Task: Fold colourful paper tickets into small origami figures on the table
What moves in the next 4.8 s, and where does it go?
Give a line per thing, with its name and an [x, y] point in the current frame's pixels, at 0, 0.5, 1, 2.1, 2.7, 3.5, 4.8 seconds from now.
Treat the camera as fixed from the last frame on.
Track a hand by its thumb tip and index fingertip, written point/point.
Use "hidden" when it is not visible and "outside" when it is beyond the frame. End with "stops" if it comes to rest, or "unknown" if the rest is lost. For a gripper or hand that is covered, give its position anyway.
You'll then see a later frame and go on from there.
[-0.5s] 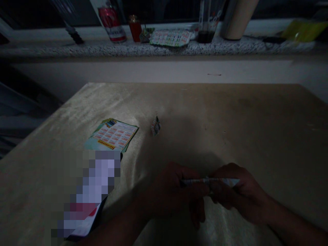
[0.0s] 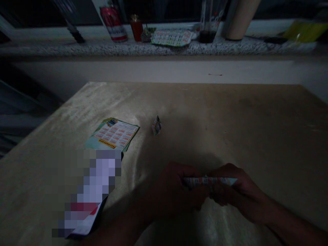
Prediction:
folded paper origami boat: [208, 181] [210, 181] [210, 176] [204, 178] [206, 178] [206, 180] [202, 173]
left hand: [209, 192]/[206, 201] [210, 189]/[205, 196] [208, 184]/[205, 188] [202, 180]/[200, 185] [200, 178]/[200, 185] [208, 184]/[199, 190] [207, 178]/[203, 179]
right hand: [211, 189]/[219, 209] [208, 191]/[220, 207] [208, 187]/[215, 203] [206, 184]/[211, 196] [202, 182]/[209, 194] [210, 175]/[217, 196] [208, 176]/[206, 183]

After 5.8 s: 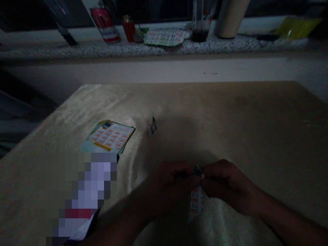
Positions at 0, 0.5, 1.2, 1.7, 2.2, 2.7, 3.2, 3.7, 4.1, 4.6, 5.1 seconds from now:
folded paper origami boat: [197, 193] [197, 200] [195, 200] [198, 162] [200, 165] [197, 163] [194, 167] [200, 167] [197, 161] [196, 163] [193, 164]
left hand: [201, 180]/[197, 189] [200, 179]/[193, 196] [199, 175]/[193, 190] [196, 174]/[195, 178] [194, 173]/[198, 174] [193, 172]/[193, 167] [191, 170]/[195, 174] [199, 176]/[207, 169] [188, 163]/[203, 165] [197, 172]/[205, 168] [195, 174]/[199, 174]
right hand: [201, 186]/[206, 198] [202, 188]/[221, 202] [200, 184]/[220, 196] [199, 166]/[205, 177] [199, 170]/[195, 170] [200, 169]/[191, 154] [201, 169]/[195, 154] [204, 169]/[216, 165] [201, 173]/[196, 164] [199, 175]/[195, 167] [196, 177]/[194, 172]

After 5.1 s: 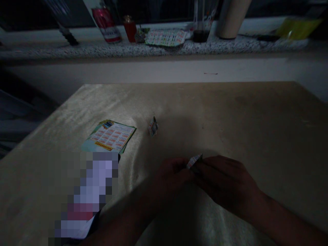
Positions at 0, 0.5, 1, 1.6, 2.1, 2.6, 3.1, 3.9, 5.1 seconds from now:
folded paper origami boat: [194, 163] [195, 163] [186, 158] [167, 126] stops
colourful printed paper ticket: [110, 136] [110, 136] [110, 136] [110, 136] [110, 136] [108, 139] [113, 137] [195, 151] [220, 169]
left hand: [196, 173]/[199, 174] [194, 171]/[198, 180] [184, 158]/[187, 159] [180, 159]/[174, 146] [177, 176]/[176, 163] [168, 212]/[169, 198] [174, 214]/[169, 203] [166, 185]/[166, 185] [173, 161]/[175, 150]
right hand: [196, 176]/[194, 172] [197, 175]/[194, 173] [191, 167]/[186, 167] [171, 127]/[171, 129] [170, 123]/[169, 124] [130, 146]/[130, 145] [134, 141]/[138, 142] [207, 151]/[216, 154] [239, 172]/[230, 162]

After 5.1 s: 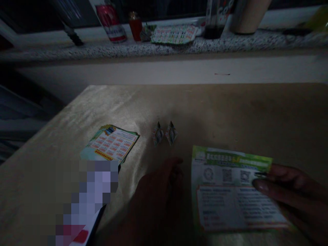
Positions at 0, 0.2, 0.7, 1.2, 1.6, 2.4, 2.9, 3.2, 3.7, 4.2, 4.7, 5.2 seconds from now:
colourful printed paper ticket: [236, 189] [224, 183] [215, 181] [215, 180] [215, 180] [216, 180] [215, 189] [224, 194] [231, 208] [232, 211] [228, 212] [217, 176]
left hand: [180, 177]/[183, 162] [180, 184]/[193, 164] [173, 187]/[194, 169] [181, 185]/[189, 184] [179, 189]/[192, 178] [181, 189]/[191, 184] [199, 216]/[202, 204] [196, 197]/[206, 195] [212, 224]/[213, 229] [206, 211]/[212, 212] [199, 211]/[210, 202] [200, 192]/[196, 170]
right hand: [260, 193]/[247, 178] [241, 183]/[231, 171] [234, 179]/[228, 156] [237, 213]/[225, 175] [243, 198]/[225, 174] [242, 197]/[225, 175] [237, 202]/[225, 195] [238, 192]/[233, 186] [246, 197]/[237, 204] [251, 200]/[235, 200] [243, 215]/[231, 209] [236, 183]/[239, 161]

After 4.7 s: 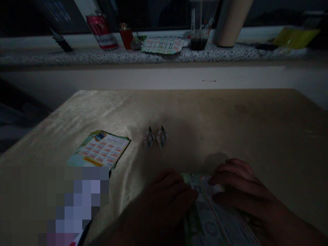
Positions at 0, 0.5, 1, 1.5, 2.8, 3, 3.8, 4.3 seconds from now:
colourful printed paper ticket: [211, 208] [202, 175] [220, 172] [217, 194] [213, 198] stops
left hand: [187, 211]/[198, 201] [189, 193]/[185, 172] [220, 210]/[222, 200] [202, 189]/[200, 182] [199, 185]/[202, 187] [199, 186]/[203, 190] [199, 191]/[200, 196] [201, 193]/[201, 191]
right hand: [228, 211]/[216, 206] [221, 181]/[223, 160] [228, 192]/[215, 170] [210, 198]/[200, 189] [211, 192]/[206, 180] [209, 193]/[207, 184] [209, 195]/[212, 196] [209, 192]/[210, 193]

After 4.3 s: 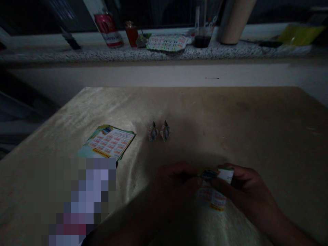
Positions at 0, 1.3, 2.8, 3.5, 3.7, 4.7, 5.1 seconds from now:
colourful printed paper ticket: [214, 188] [198, 174] stops
left hand: [202, 182]/[202, 180] [188, 155]/[190, 156] [181, 174]/[186, 165] [185, 171]/[190, 163] [183, 171]/[191, 162] [183, 171]/[190, 164] [184, 171]/[190, 164]
right hand: [209, 181]/[210, 183] [210, 176]/[201, 157] [200, 178]/[195, 177] stops

